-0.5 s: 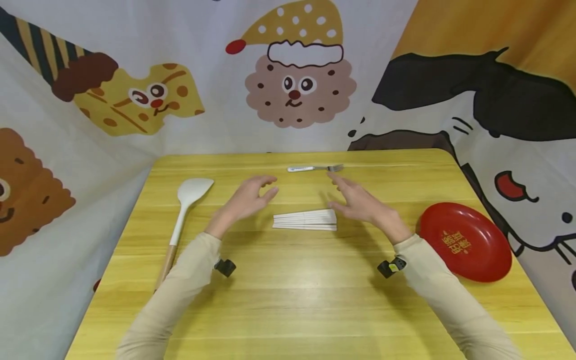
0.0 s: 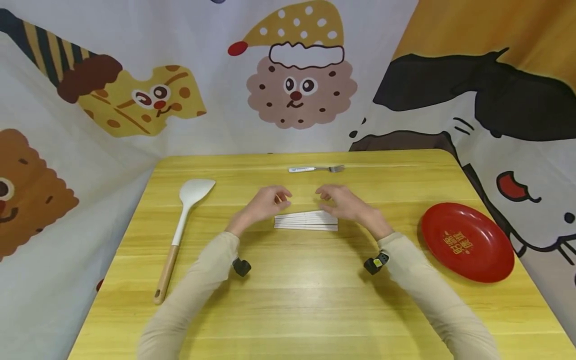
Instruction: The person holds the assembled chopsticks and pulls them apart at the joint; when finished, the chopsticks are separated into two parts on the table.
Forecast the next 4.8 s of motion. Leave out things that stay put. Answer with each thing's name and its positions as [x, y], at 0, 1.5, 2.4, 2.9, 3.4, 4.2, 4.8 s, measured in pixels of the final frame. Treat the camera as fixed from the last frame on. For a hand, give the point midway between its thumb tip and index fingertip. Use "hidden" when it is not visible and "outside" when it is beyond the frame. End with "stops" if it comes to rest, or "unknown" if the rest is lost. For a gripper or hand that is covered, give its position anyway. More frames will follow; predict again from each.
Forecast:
white chopstick tip half: [290, 214] [291, 207] [289, 192] [262, 182] [271, 182] [275, 175] [282, 178]
white chopstick handle half: [320, 211] [319, 205] [318, 191] [341, 185] [337, 183] [331, 173] [330, 175]
left hand: [292, 201] [298, 208] [298, 191] [267, 182] [277, 182] [282, 175] [289, 179]
right hand: [319, 200] [313, 205] [308, 192] [334, 184] [330, 182] [323, 172] [323, 176]

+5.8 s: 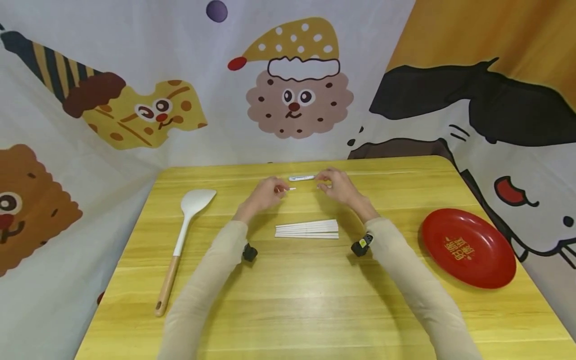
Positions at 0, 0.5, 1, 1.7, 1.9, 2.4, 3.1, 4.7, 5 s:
white chopstick tip half: [291, 224] [291, 224] [291, 224] [291, 223] [291, 221] [289, 210] [285, 206] [188, 182] [213, 184]
white chopstick handle half: [321, 221] [321, 221] [321, 221] [320, 221] [320, 219] [318, 208] [313, 205] [374, 179] [355, 183]
left hand: [289, 192] [294, 208] [300, 220] [300, 221] [301, 221] [302, 212] [296, 207] [200, 183] [221, 184]
right hand: [318, 183] [314, 202] [313, 220] [310, 221] [310, 220] [306, 210] [300, 207] [363, 180] [349, 181]

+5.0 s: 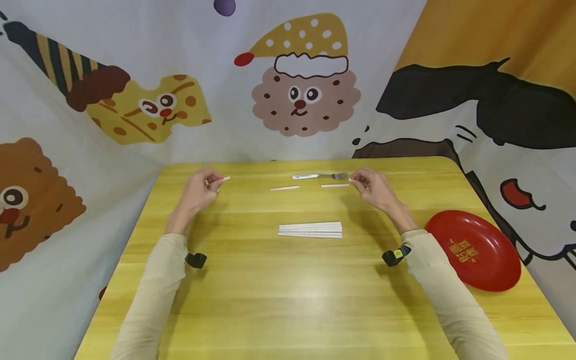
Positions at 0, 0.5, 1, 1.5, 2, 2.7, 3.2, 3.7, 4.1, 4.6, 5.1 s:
white chopstick tip half: [217, 181] [241, 189] [267, 191] [283, 192] stops
white chopstick handle half: [360, 183] [351, 186] [340, 188] [335, 189] stops
left hand: [225, 181] [248, 187] [276, 191] [291, 192] [294, 192] [295, 193] [295, 191] [297, 200] [305, 216] stops
right hand: [353, 181] [346, 185] [336, 188] [331, 189] [332, 190] [330, 190] [330, 187] [325, 196] [318, 217] [316, 221] [314, 221]

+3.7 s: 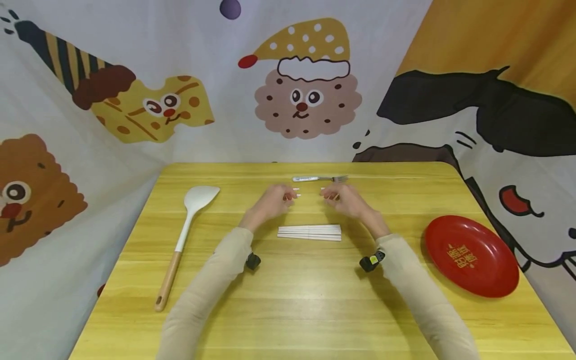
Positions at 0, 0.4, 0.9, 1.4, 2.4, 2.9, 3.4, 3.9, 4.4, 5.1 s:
white chopstick tip half: [293, 226] [293, 226] [293, 226] [293, 222] [291, 212] [232, 188] [251, 192] [268, 195] [282, 198] [288, 200]
white chopstick handle half: [325, 226] [325, 226] [325, 226] [323, 222] [320, 212] [373, 192] [356, 192] [346, 196] [339, 196] [336, 197]
left hand: [297, 201] [304, 218] [307, 223] [306, 222] [303, 214] [238, 189] [257, 193] [276, 195] [290, 198] [294, 202]
right hand: [324, 199] [317, 219] [316, 224] [314, 223] [310, 213] [368, 190] [351, 191] [341, 195] [334, 196] [331, 198]

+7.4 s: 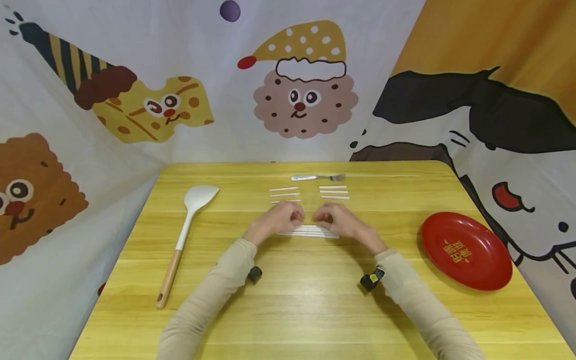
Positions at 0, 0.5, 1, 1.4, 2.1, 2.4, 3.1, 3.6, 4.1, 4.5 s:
white chopstick tip half: [292, 226] [292, 226] [293, 221] [293, 213] hidden hidden [251, 196] [264, 199] [280, 202] [288, 206]
white chopstick handle half: [323, 226] [323, 226] [322, 220] [322, 213] [353, 201] [369, 194] [349, 198] [343, 198] [338, 199] [335, 200]

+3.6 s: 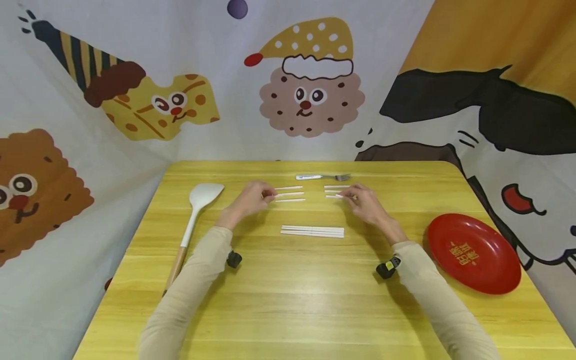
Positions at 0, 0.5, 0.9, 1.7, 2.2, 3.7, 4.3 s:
white chopstick tip half: [268, 197] [285, 201] [292, 205] [292, 205] [292, 205] hidden [293, 205]
left hand: [277, 197] [295, 201] [299, 204] [298, 205] [298, 204] [303, 220] [305, 224]
right hand: [344, 197] [337, 198] [336, 199] [334, 202] [335, 202] [323, 222] [321, 227]

